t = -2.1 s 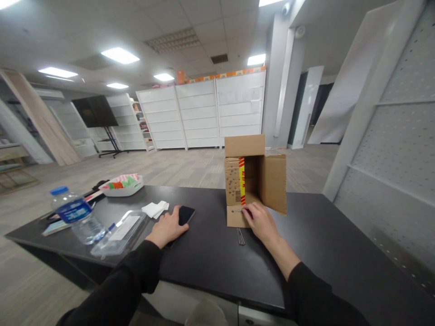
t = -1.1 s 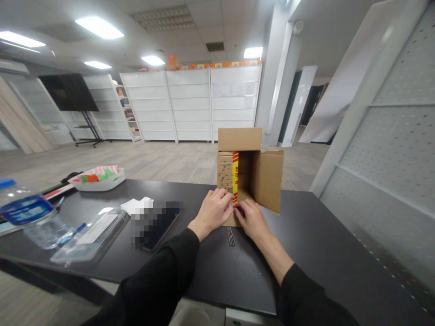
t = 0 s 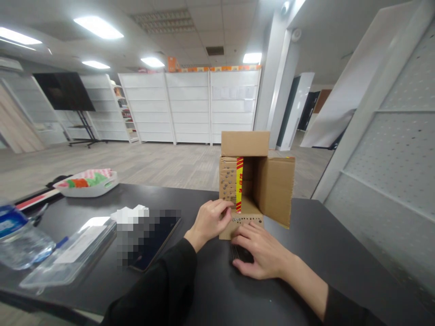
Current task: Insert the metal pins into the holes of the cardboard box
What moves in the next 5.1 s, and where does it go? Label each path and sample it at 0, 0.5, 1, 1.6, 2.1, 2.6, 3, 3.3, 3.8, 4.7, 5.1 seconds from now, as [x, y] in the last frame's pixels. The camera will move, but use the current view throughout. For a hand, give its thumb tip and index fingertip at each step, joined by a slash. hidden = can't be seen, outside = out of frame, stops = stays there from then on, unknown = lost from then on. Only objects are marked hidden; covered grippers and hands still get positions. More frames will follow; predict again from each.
thin metal pin: hidden hidden hidden hidden hidden hidden [233, 254] [233, 249] [235, 237] [245, 217] [244, 217]
right hand: [236, 264]/[233, 248] [237, 270]/[227, 248] [237, 269]/[227, 250] [236, 267]/[228, 251] [236, 267]/[228, 253] [236, 268]/[231, 254] [237, 263]/[231, 255] [236, 255]/[231, 254] [238, 239]/[234, 243] [251, 220]/[247, 222] [252, 219]/[247, 219]

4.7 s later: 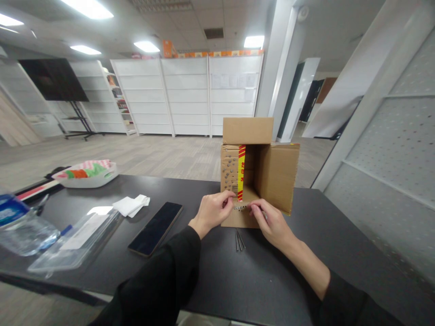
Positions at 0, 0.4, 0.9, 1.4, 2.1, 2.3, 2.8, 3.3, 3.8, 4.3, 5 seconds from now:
right hand: [253, 208]/[249, 210] [253, 207]/[248, 207] [251, 207]/[246, 207] [251, 207]/[246, 207] [248, 209]/[243, 208] stops

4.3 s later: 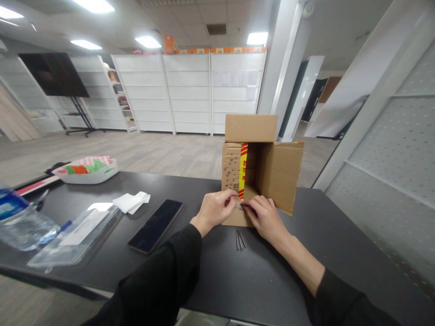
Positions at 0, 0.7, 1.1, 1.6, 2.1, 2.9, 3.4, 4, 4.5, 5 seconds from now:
thin metal pin: [237, 239] [237, 239] [237, 239] [237, 239] [237, 239] [237, 239] [237, 239] [235, 237] [234, 235] [235, 228]
right hand: [246, 207]/[242, 207] [247, 208]/[242, 207] [244, 211]/[242, 207] [236, 231]/[237, 222] [235, 250]/[235, 231] [236, 256]/[233, 231] [236, 256]/[234, 233] [237, 251]/[234, 233] [236, 244]/[234, 234] [236, 231]/[240, 237]

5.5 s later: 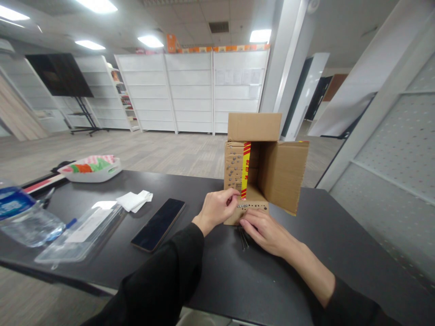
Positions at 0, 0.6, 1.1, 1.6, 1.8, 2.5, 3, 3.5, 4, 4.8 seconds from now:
thin metal pin: [241, 218] [241, 217] [240, 217] [243, 213] [245, 206] stops
right hand: [242, 222]/[245, 233] [242, 219]/[243, 228] [242, 219]/[242, 227] [244, 216]/[245, 225] [250, 209]/[247, 215] [257, 202]/[252, 204] [256, 202]/[251, 205] [253, 205]/[248, 206] stops

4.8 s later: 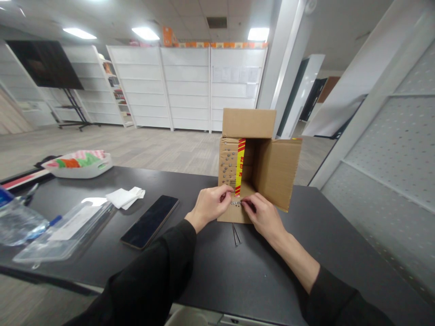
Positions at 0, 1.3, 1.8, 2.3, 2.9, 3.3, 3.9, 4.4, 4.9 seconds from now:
right hand: [244, 203]/[242, 204] [246, 203]/[244, 205] [246, 203]/[243, 204] [244, 206]/[240, 207] [241, 209]/[235, 207] [239, 210]/[233, 207] [234, 215]/[229, 207] [234, 223]/[229, 213] [235, 245]/[230, 228]

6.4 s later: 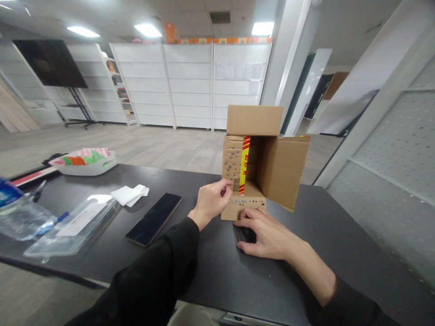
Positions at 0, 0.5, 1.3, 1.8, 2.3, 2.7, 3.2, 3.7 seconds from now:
thin metal pin: [238, 235] [238, 235] [236, 232] [237, 224] [238, 218] stops
right hand: [240, 246]/[233, 230] [242, 247]/[232, 227] [240, 240]/[234, 228] [239, 228]/[235, 228] [242, 219]/[239, 221] stops

